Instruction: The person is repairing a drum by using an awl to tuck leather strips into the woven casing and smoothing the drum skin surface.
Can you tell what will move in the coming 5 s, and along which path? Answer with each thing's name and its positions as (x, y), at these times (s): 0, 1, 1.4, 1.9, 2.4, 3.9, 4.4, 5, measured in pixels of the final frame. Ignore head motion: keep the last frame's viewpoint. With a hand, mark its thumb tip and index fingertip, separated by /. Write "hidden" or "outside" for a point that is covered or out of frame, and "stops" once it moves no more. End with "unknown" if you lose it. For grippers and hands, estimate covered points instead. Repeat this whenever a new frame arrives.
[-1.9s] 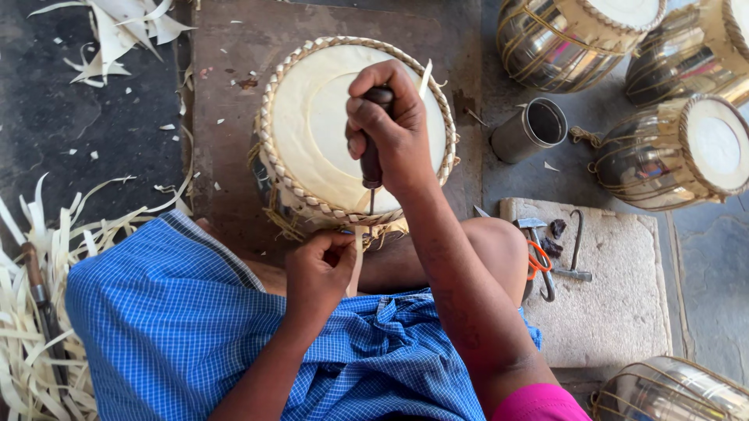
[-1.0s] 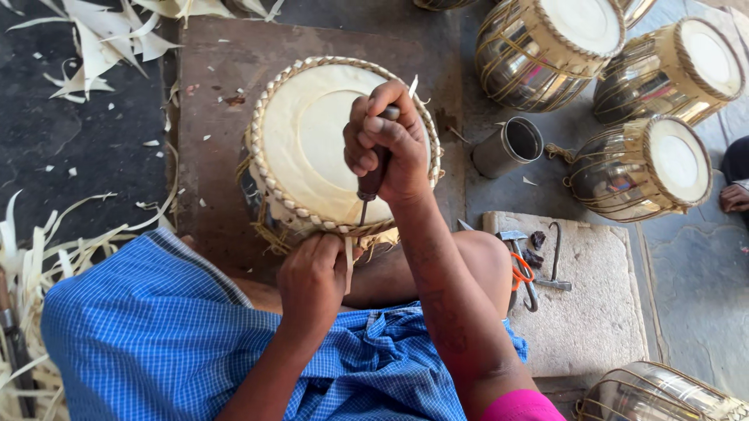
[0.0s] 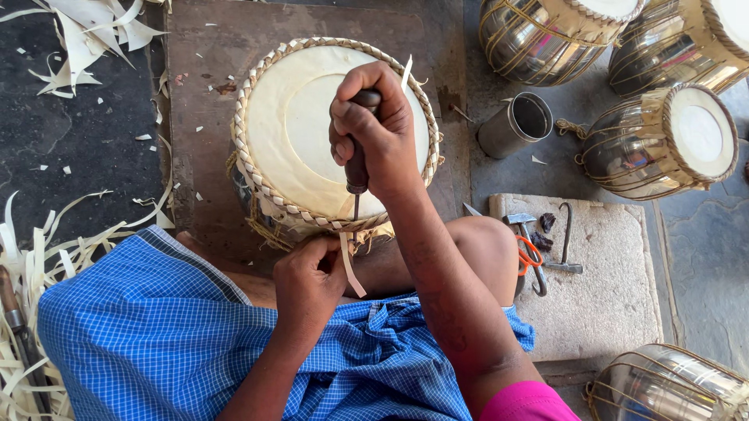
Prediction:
wooden-handled awl: (357, 170) (355, 174) (346, 144) (369, 269) (388, 371) (388, 371) (403, 361) (438, 161)
shorter pale leather strip: (349, 267) (345, 256) (355, 264) (345, 256) (351, 254) (383, 182) stops
left hand: (349, 248)/(341, 248) (351, 245)/(326, 249) (350, 246)/(365, 229) (330, 244)/(349, 211) (225, 223)/(217, 207) (356, 248)/(338, 212) (337, 232)/(324, 208) (363, 237)/(356, 223)
right hand: (340, 105)/(349, 97) (343, 117)/(351, 108) (319, 131)/(345, 82) (392, 377)/(357, 347) (374, 225)/(374, 211) (464, 137)/(460, 124) (362, 378)/(357, 365) (510, 132)/(529, 118)

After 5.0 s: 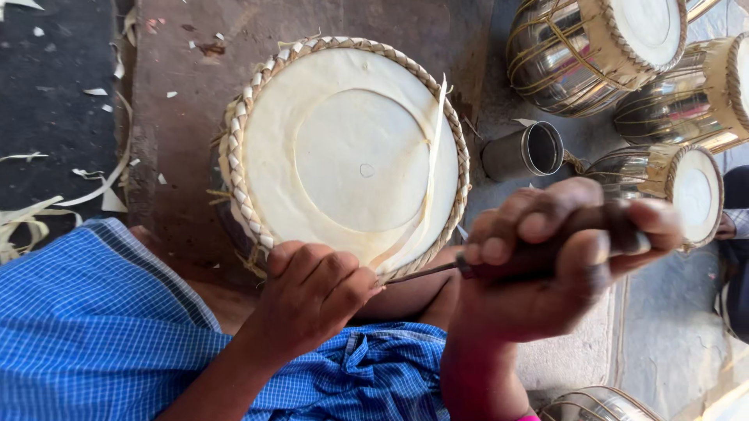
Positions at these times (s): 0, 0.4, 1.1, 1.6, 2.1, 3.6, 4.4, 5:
drum with braided rim: (345, 161) (341, 158) (335, 162) (343, 167) (340, 167) (344, 144) (361, 154) (361, 154)
wooden-handled awl: (509, 260) (483, 244) (477, 339) (487, 334) (454, 384) (427, 352) (400, 338) (421, 359)
long pale leather strip: (429, 187) (429, 187) (429, 187) (429, 187) (429, 187) (429, 187) (407, 174) (434, 265)
left hand: (372, 287)/(370, 276) (369, 285)/(366, 274) (377, 292)/(364, 276) (375, 288)/(360, 282) (375, 282)/(362, 273) (380, 273)/(368, 267) (411, 213)/(408, 199) (395, 203)/(411, 186)
right hand: (604, 244)/(623, 224) (551, 254)/(573, 212) (510, 399)/(472, 339) (499, 351)/(461, 302) (446, 411)/(436, 358) (416, 388)/(427, 326) (407, 356)/(398, 307) (459, 342)/(430, 348)

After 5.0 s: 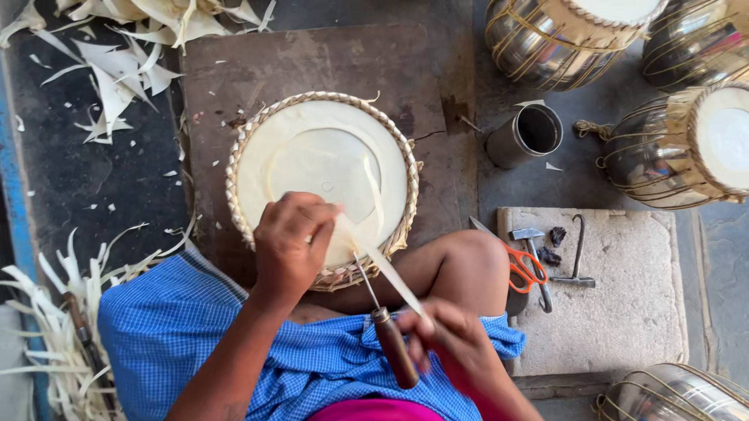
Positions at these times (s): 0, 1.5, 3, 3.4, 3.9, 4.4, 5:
wooden-handled awl: (385, 327) (385, 327) (385, 327) (384, 324) (383, 319) (381, 324) (452, 365)
long pale leather strip: (377, 260) (396, 273) (349, 262) (292, 198) (327, 208) (359, 236) (351, 226)
left hand: (339, 220)/(342, 207) (397, 299)/(385, 285) (382, 295)/(373, 300) (303, 241)/(289, 261) (343, 251)/(330, 259) (356, 262)/(352, 261) (344, 267)/(340, 262)
right hand: (421, 317)/(401, 324) (422, 308)/(414, 306) (430, 306)/(427, 317) (378, 335)/(384, 290) (377, 321)/(365, 301) (377, 322)/(365, 310) (445, 379)/(440, 356)

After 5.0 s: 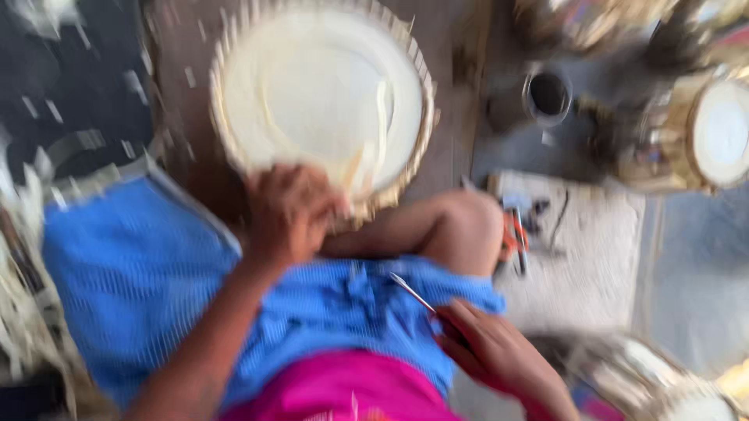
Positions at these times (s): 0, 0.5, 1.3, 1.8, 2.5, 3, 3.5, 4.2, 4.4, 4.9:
wooden-handled awl: (442, 319) (388, 328) (388, 328) (385, 327) (446, 213) (345, 157) (417, 263) (392, 274) (385, 273) (379, 259)
long pale leather strip: (357, 166) (357, 173) (372, 238) (357, 236) stops
left hand: (345, 211)/(342, 204) (337, 210)/(333, 202) (337, 223)/(330, 208) (328, 223)/(324, 188) (340, 220)/(345, 200) (338, 219)/(341, 201) (334, 218)/(341, 204) (345, 213)/(343, 200) (345, 212)/(343, 198) (346, 202)/(346, 196)
right hand: (434, 332)/(431, 310) (346, 238)/(361, 233) (352, 228)/(345, 249) (410, 349)/(413, 319) (540, 210)/(559, 176) (433, 191)/(492, 166) (442, 311)/(435, 255) (395, 300)/(406, 254) (384, 293)/(397, 248) (385, 275)/(383, 233)

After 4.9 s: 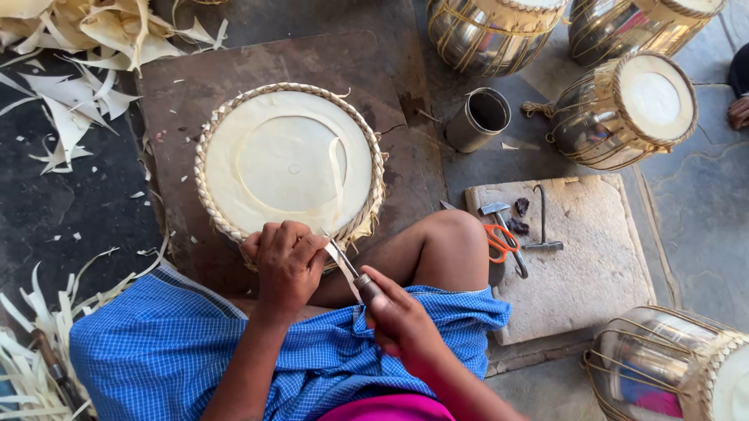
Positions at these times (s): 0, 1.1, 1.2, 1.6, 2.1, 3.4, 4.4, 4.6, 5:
drum with braided rim: (289, 175) (290, 173) (290, 173) (290, 173) (290, 173) (288, 171) (292, 171) (291, 171) (300, 196)
wooden-handled awl: (366, 288) (372, 287) (372, 287) (372, 287) (370, 287) (373, 290) (420, 351) (420, 351) (448, 370)
shorter pale leather strip: (337, 185) (382, 232) (368, 233) (313, 207) (319, 216) (336, 257) (367, 250) (355, 260) (261, 71)
left hand: (330, 247)/(327, 240) (344, 224)/(332, 222) (376, 265)/(367, 257) (317, 222)/(305, 226) (316, 227)/(303, 231) (334, 232)/(322, 235) (317, 261)/(313, 248) (318, 262)/(314, 243) (325, 298)/(320, 297)
right hand: (380, 303)/(372, 266) (398, 267)/(384, 267) (386, 268)/(377, 267) (364, 291)/(365, 258) (365, 293)/(359, 272) (379, 283)/(364, 290) (433, 283)/(432, 302) (411, 300)/(410, 318) (454, 390)/(448, 358)

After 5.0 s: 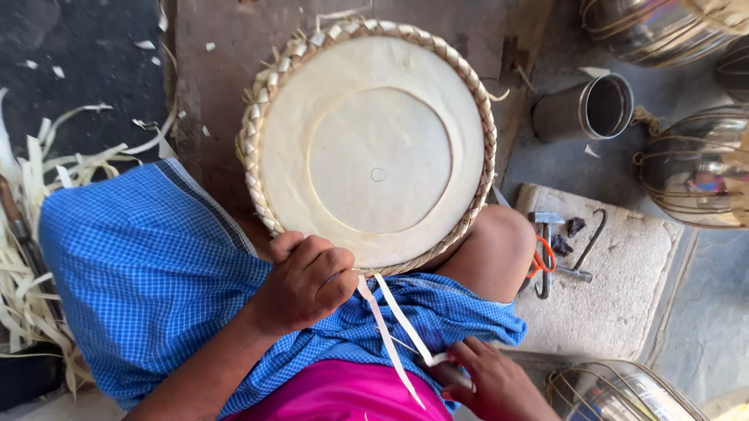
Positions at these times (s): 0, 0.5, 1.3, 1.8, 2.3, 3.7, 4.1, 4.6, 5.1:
drum with braided rim: (369, 147) (363, 99) (337, 63) (334, 53) (333, 46) (319, 38) (339, 68) (360, 160) (348, 186)
wooden-handled awl: (442, 370) (435, 364) (436, 176) (436, 176) (438, 166) (398, 140) (394, 174) (378, 242) (362, 313)
long pale leather strip: (389, 341) (389, 341) (389, 341) (389, 341) (389, 341) (389, 341) (389, 341) outside outside
left hand: (354, 275)/(353, 280) (368, 216)/(367, 202) (369, 43)/(348, 52) (369, 41)/(352, 46) (399, 96)/(347, 38) (380, 72)/(332, 35) (387, 122)/(373, 107) (368, 260)/(379, 240) (360, 243)/(351, 230)
right hand: (442, 391)/(445, 355) (446, 391)/(435, 348) (432, 208)/(456, 156) (437, 210)/(452, 157) (437, 202)/(454, 150) (389, 172)/(405, 119) (378, 214)/(410, 159) (392, 257)/(371, 251) (465, 357)/(453, 347)

